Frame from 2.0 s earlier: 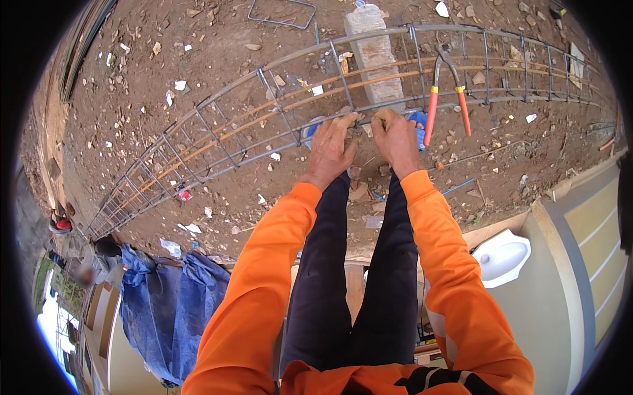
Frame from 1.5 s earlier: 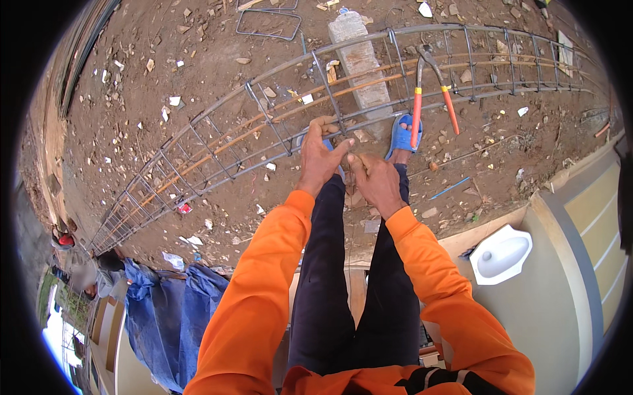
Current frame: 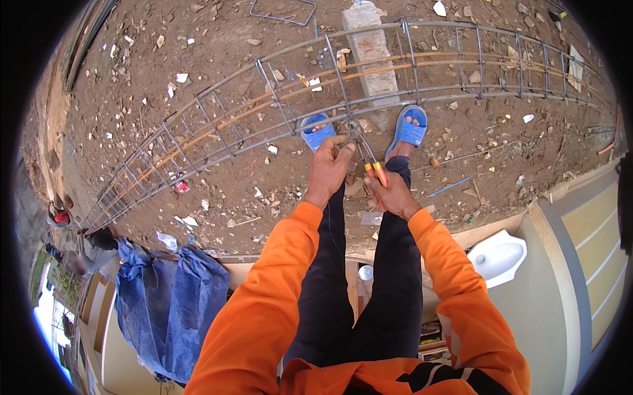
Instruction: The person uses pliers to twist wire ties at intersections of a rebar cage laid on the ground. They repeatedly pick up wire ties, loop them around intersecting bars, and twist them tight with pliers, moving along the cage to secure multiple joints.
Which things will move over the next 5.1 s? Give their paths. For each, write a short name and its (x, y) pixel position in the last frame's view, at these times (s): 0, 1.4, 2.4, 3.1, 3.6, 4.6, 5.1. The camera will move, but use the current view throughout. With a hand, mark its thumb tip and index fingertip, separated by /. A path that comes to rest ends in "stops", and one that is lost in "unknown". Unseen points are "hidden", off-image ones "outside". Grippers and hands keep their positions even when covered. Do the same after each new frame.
pliers with red and yellow handles: (371, 164) (455, 96) (451, 68) stops
thin tie wire: (343, 150) (376, 158) (352, 86) (342, 95) (343, 86) (333, 80) (332, 77)
left hand: (350, 148)/(349, 149) (367, 132)/(378, 142) (351, 54)/(356, 81) (331, 98)/(324, 101) (332, 92)/(319, 83) (334, 76)/(333, 83) (333, 72)/(334, 76)
right hand: (364, 182)/(365, 181) (441, 116)/(459, 109) (355, 107)/(351, 100) (352, 82)/(349, 82) (344, 75)/(347, 78) (341, 76)/(345, 82) (338, 77)/(341, 96)

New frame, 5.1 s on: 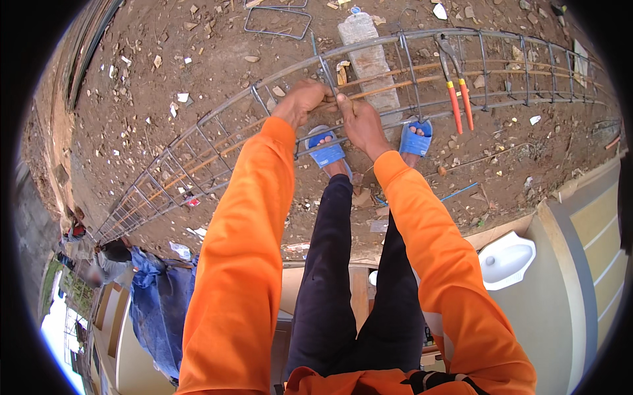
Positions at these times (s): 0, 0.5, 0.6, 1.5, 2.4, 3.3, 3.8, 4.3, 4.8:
pliers with red and yellow handles: (456, 84) (456, 84) (456, 84) (456, 84) (456, 84) (456, 102) (375, 153) (368, 156) (359, 162)
thin tie wire: (333, 97) (337, 104) (335, 104) (346, 119) (344, 96) (346, 123) (345, 122) (347, 134) (344, 134)
left hand: (334, 90)/(335, 94) (336, 88)/(336, 92) (336, 89)/(335, 93) (340, 120)/(341, 108) (352, 111)/(345, 101) (344, 133)/(348, 120) (339, 134)/(345, 120) (376, 138)/(355, 158) (356, 138)/(342, 152)
right hand: (339, 98)/(344, 115) (340, 117)/(348, 115) (341, 117)/(349, 115) (352, 133)/(348, 126) (349, 77)/(353, 75) (447, 131)/(452, 118) (380, 166)/(378, 168) (363, 182)/(370, 191) (355, 184)/(350, 187)

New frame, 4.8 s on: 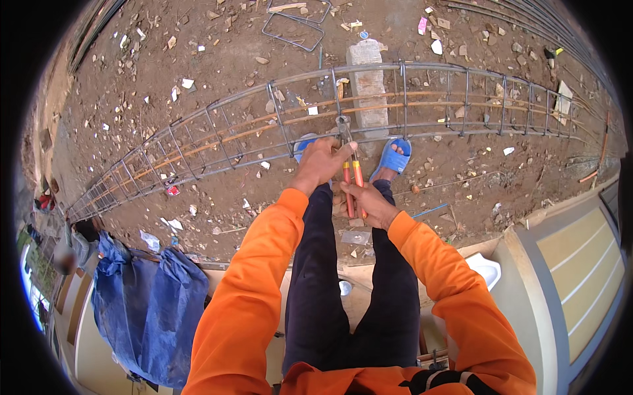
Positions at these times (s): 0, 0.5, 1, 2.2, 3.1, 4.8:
pliers with red and yellow handles: (350, 165) (373, 181) (450, 104) stops
thin tie wire: (339, 140) (318, 115) (340, 143) (349, 91) (341, 79) (328, 62)
left hand: (350, 145)/(334, 156) (322, 116)/(314, 113) (340, 134)/(334, 137) (333, 61)/(325, 69) (330, 84)/(321, 77) (345, 79)/(322, 56)
right hand: (343, 185)/(337, 188) (373, 204)/(368, 200) (440, 119)/(459, 112) (364, 110)/(363, 106) (346, 81)/(343, 80) (338, 56)/(339, 55)

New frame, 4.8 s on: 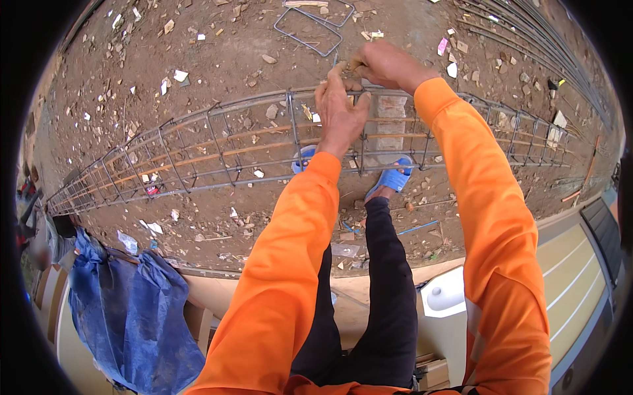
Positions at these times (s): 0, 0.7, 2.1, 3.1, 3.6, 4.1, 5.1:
pliers with red and yellow handles: (465, 134) (465, 134) (406, 127) (384, 140) (392, 148) (401, 121) (405, 124)
thin tie wire: (350, 73) (368, 88) (364, 103) (368, 111) (352, 101) (330, 74) (390, 138)
left hand: (368, 96)/(346, 66) (362, 83)/(351, 76) (369, 110)/(369, 101) (390, 112)/(374, 133) (357, 102)/(344, 108) (333, 80)/(329, 77) (398, 121)/(393, 123)
right hand: (361, 68)/(362, 67) (379, 92)/(383, 95) (411, 141)/(420, 144) (377, 173)/(393, 183) (390, 177)/(381, 177) (390, 154)/(411, 138) (363, 194)/(370, 178)

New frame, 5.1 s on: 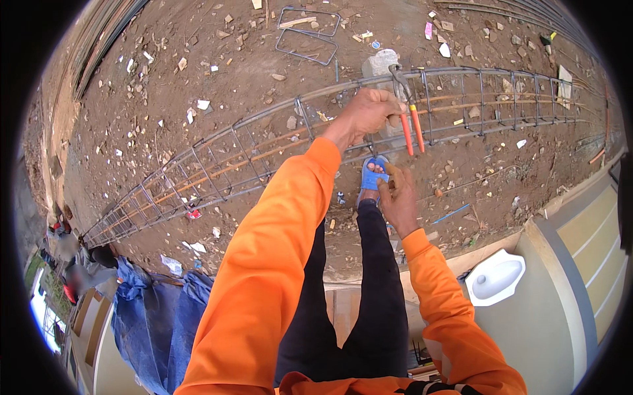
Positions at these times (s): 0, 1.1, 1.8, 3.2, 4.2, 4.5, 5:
thin tie wire: (396, 123) (329, 172) (250, 118) (253, 122) (248, 121) (238, 123) (236, 119)
left hand: (398, 107)/(395, 110) (313, 149)/(320, 155) (231, 99)/(251, 107) (246, 115)/(244, 119) (247, 126)/(246, 119) (243, 128)/(244, 119) (250, 124)/(231, 106)
right hand: (383, 181)/(387, 165) (341, 198)/(341, 185) (255, 134)/(254, 129) (256, 123)/(257, 124) (256, 124)/(263, 122) (251, 127)/(246, 124) (243, 117)/(236, 117)

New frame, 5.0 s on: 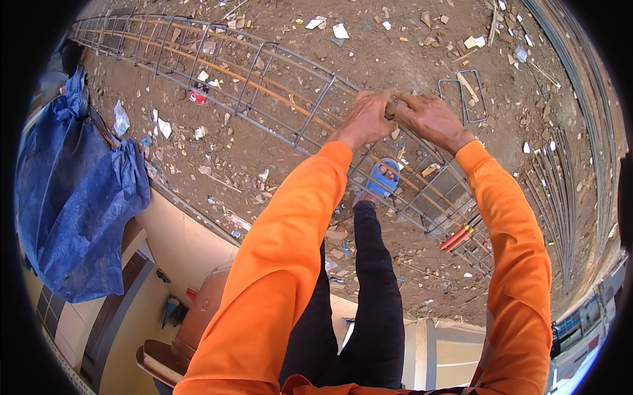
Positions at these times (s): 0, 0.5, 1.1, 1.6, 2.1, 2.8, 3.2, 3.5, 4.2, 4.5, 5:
thin tie wire: (392, 107) (392, 108) (399, 123) (390, 119) (387, 121) (396, 110) (403, 158) (379, 167) hidden hidden hidden
left hand: (395, 124)/(396, 91) (395, 124)/(390, 80) (393, 114)/(392, 112) (381, 112)/(376, 109) (374, 106)/(365, 105) (398, 103)/(385, 95) (394, 169)/(385, 176) (349, 167)/(334, 170) (228, 43)/(242, 25) (212, 42)/(229, 25) (219, 40)/(234, 34)
right hand: (404, 119)/(400, 111) (398, 110)/(397, 112) (403, 144)/(406, 141) (396, 123)/(388, 130) (389, 132)/(385, 129) (400, 110)/(392, 111) (420, 153)/(419, 151) (389, 174)/(387, 162) (256, 117)/(261, 110) (255, 76)/(260, 69) (255, 83)/(262, 82)

